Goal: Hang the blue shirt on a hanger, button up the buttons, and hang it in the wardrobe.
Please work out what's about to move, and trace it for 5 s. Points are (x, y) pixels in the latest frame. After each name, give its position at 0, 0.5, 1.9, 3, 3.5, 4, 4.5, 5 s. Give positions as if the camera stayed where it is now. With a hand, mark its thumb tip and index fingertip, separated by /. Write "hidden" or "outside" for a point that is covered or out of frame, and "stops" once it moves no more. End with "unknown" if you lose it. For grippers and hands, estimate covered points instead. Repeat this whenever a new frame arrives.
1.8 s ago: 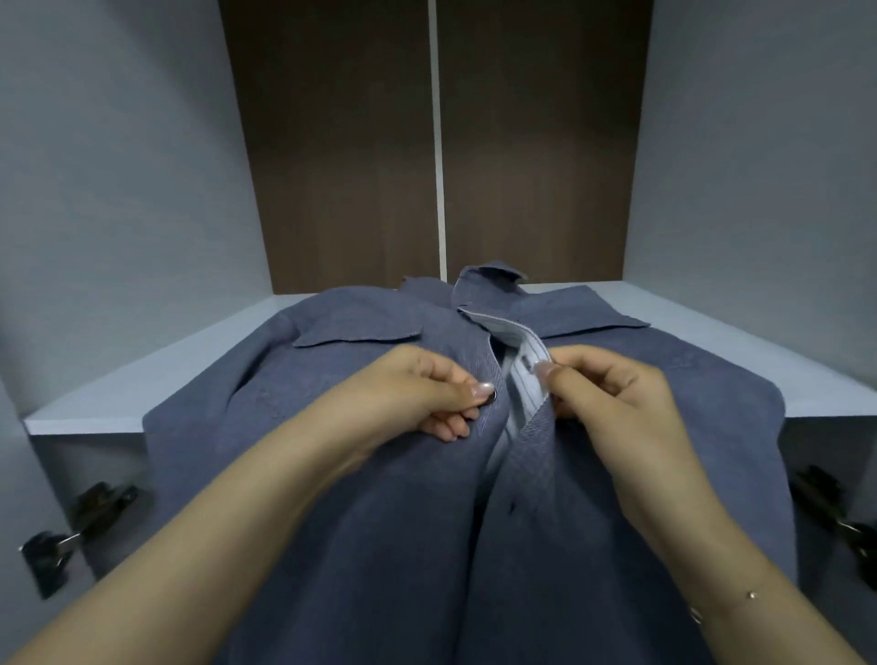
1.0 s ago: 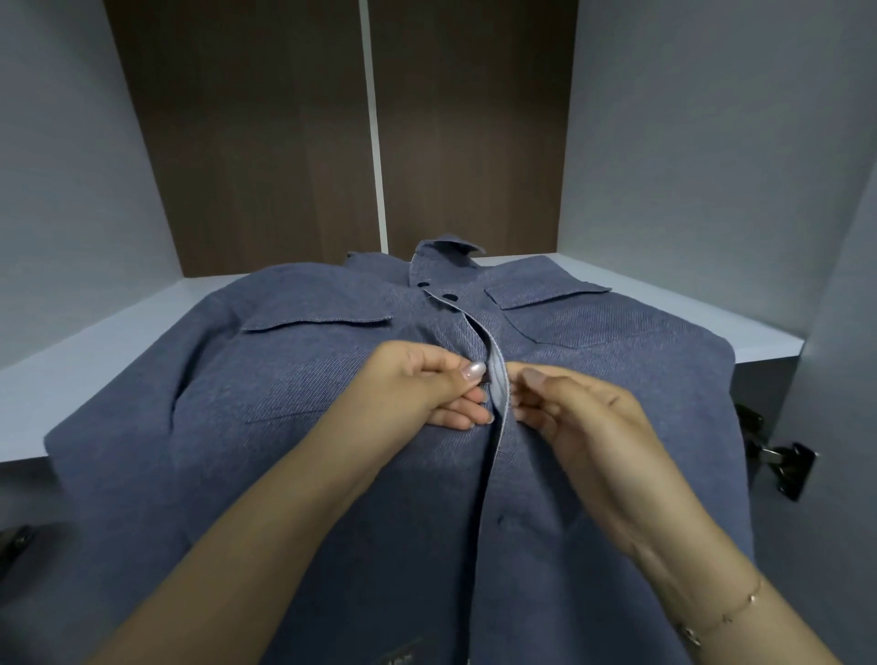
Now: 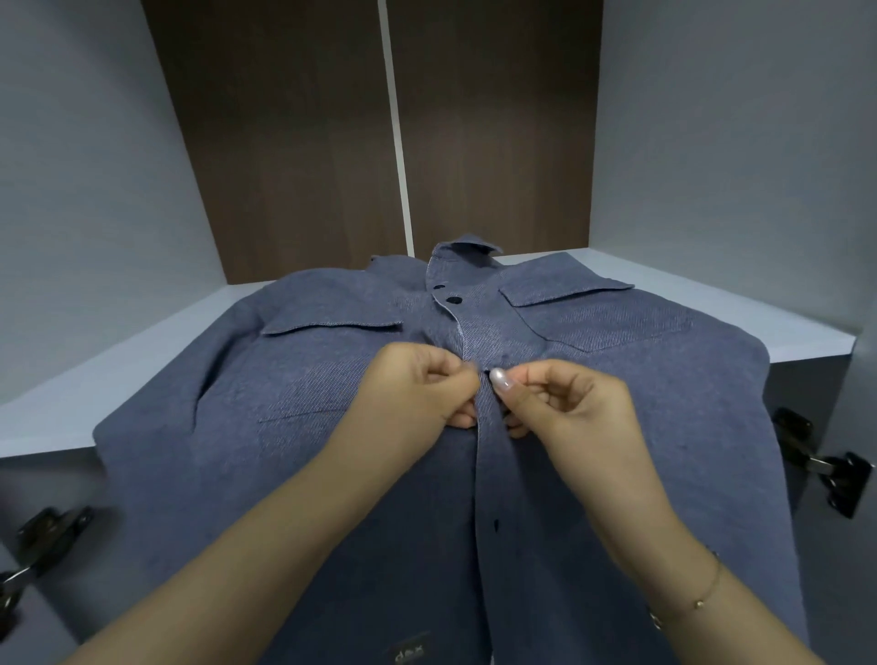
blue button-up shirt: (459, 439) (467, 440) (443, 440) (481, 469) (477, 470) (469, 471) stops
left hand: (474, 365)/(481, 397) (481, 384)/(481, 410) (493, 535)/(451, 530) (517, 564)/(514, 565) (491, 554)/(511, 579) (498, 553)/(502, 559) (503, 557)/(507, 552) (505, 558)/(506, 559)
right hand: (490, 374)/(495, 386) (497, 386)/(494, 393) (580, 534)/(568, 554) (536, 587)/(529, 579) (544, 580)/(530, 569) (548, 580)/(550, 574) (529, 597)/(522, 578) (524, 583)/(520, 573)

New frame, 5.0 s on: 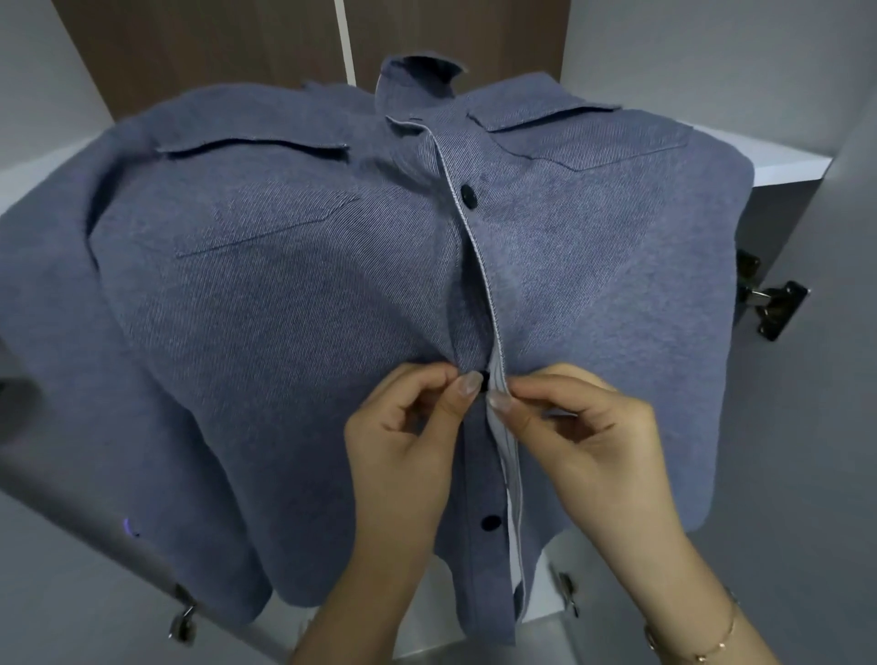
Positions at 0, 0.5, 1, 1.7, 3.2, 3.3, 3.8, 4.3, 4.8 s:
blue button-up shirt: (432, 295) (428, 289) (421, 290) (413, 291) (450, 289) (450, 290) (439, 293) (440, 284) (433, 287)
left hand: (473, 377)/(473, 381) (456, 355)/(489, 378) (473, 362)/(485, 387) (484, 383)/(487, 391) (521, 586)/(530, 593) (527, 584)/(528, 591) (536, 593)/(539, 603) (528, 564)/(546, 594) (570, 577)/(563, 596)
right hand: (492, 397)/(490, 386) (485, 377)/(492, 378) (491, 371)/(488, 375) (484, 478)/(512, 457) (567, 611)/(556, 592) (563, 615)/(552, 591) (571, 611)/(556, 584) (565, 598)/(575, 595) (561, 569)/(561, 570)

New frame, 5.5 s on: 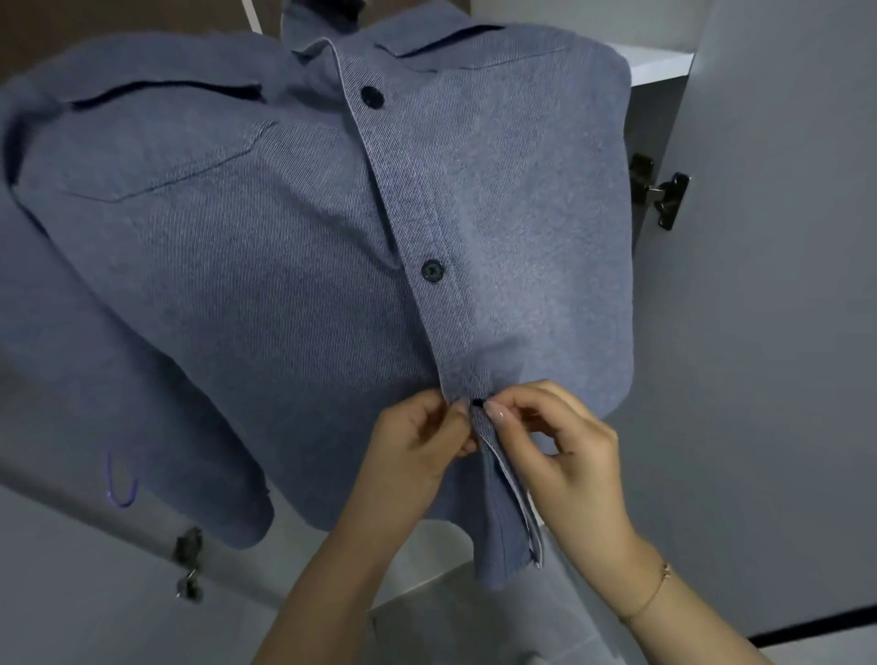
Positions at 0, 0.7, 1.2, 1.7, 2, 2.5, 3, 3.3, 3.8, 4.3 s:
blue button-up shirt: (377, 240) (380, 241) (385, 249) (387, 242) (392, 249) (401, 257) (401, 257) (374, 215) (345, 174) (365, 239)
pink plastic hanger: hidden hidden hidden hidden hidden hidden hidden (278, 4) outside outside
left hand: (466, 400)/(479, 427) (478, 421)/(494, 426) (479, 427)/(471, 450) (480, 438)/(467, 462) (468, 418)/(453, 436) (329, 214)/(352, 193) outside (227, 57)/(202, 85) outside outside
right hand: (492, 406)/(490, 407) (491, 411)/(491, 422) (484, 422)/(497, 424) (495, 428)/(497, 434) (491, 411)/(491, 423) (446, 172)/(426, 168) outside outside outside outside

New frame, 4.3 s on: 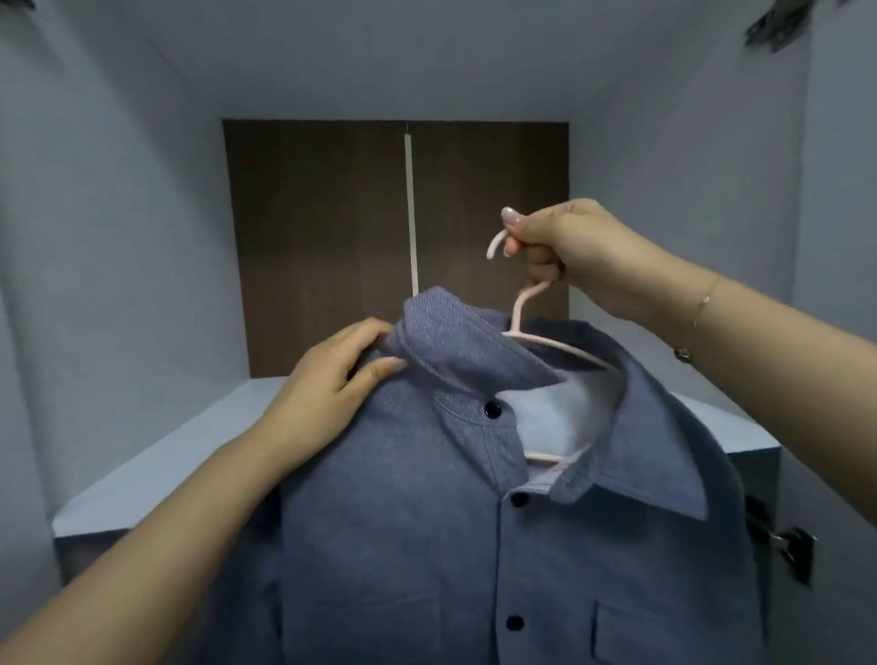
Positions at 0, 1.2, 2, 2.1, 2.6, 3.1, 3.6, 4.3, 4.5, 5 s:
blue button-up shirt: (493, 548) outside outside outside outside outside outside outside outside outside
pink plastic hanger: (521, 333) outside outside outside outside outside outside (627, 492) (631, 506) (635, 517)
left hand: (403, 355)/(408, 353) outside outside outside outside outside outside (582, 608)/(573, 570) (582, 608)/(573, 574) outside/(557, 648)
right hand: (500, 210)/(506, 252) outside outside outside outside outside outside (642, 521)/(656, 540) (661, 582)/(672, 579) outside/(683, 649)

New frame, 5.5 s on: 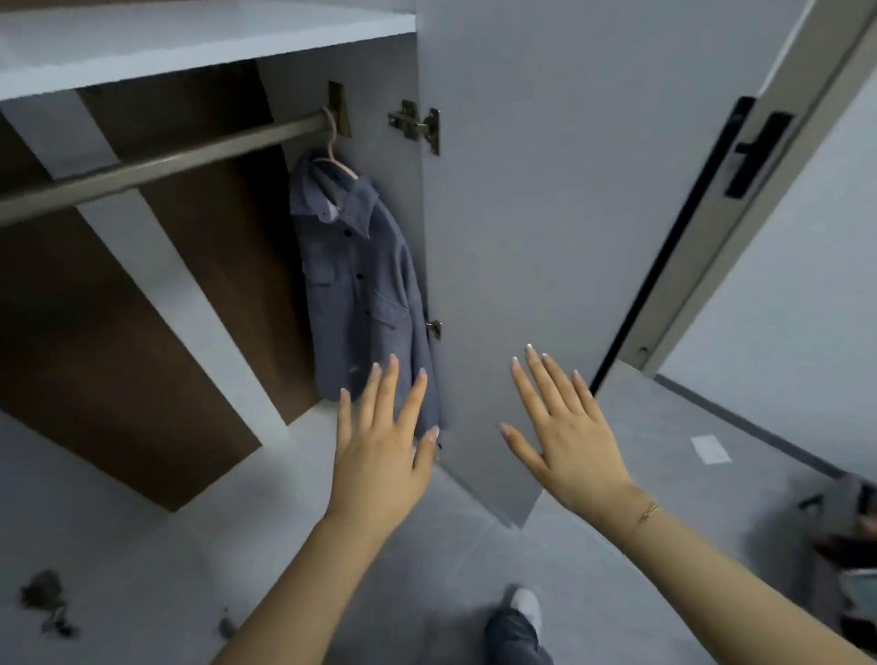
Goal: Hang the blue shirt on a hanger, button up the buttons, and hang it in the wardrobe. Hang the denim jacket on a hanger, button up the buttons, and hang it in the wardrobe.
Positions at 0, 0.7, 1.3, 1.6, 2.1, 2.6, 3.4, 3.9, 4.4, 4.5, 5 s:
left hand: (434, 424)/(418, 367) outside outside outside outside outside outside outside outside outside outside
right hand: (506, 423)/(520, 363) outside unknown

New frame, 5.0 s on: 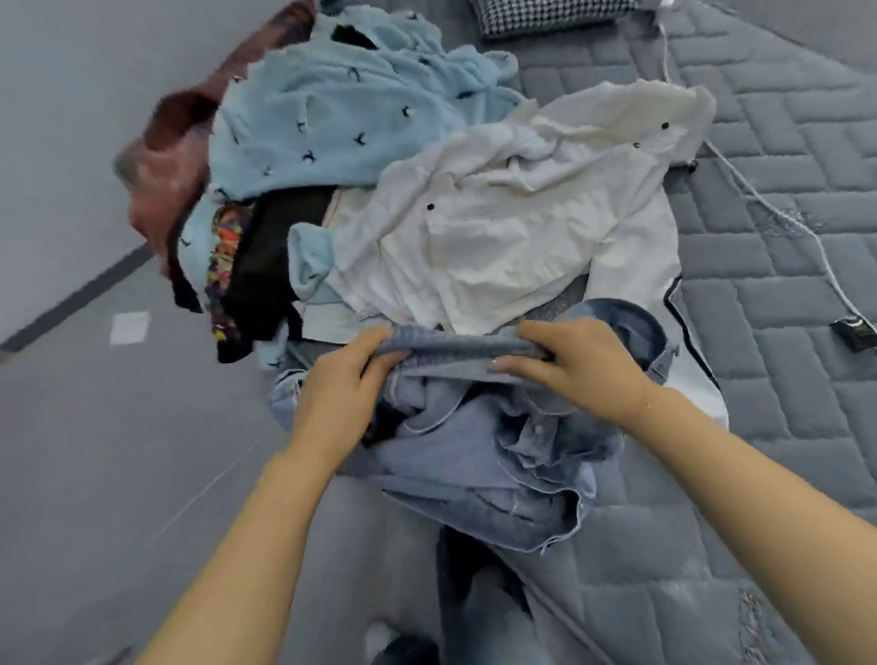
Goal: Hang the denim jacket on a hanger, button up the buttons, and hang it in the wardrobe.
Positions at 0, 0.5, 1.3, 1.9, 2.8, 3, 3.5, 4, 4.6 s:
light blue denim jacket: (466, 439) outside hidden hidden hidden hidden hidden hidden hidden

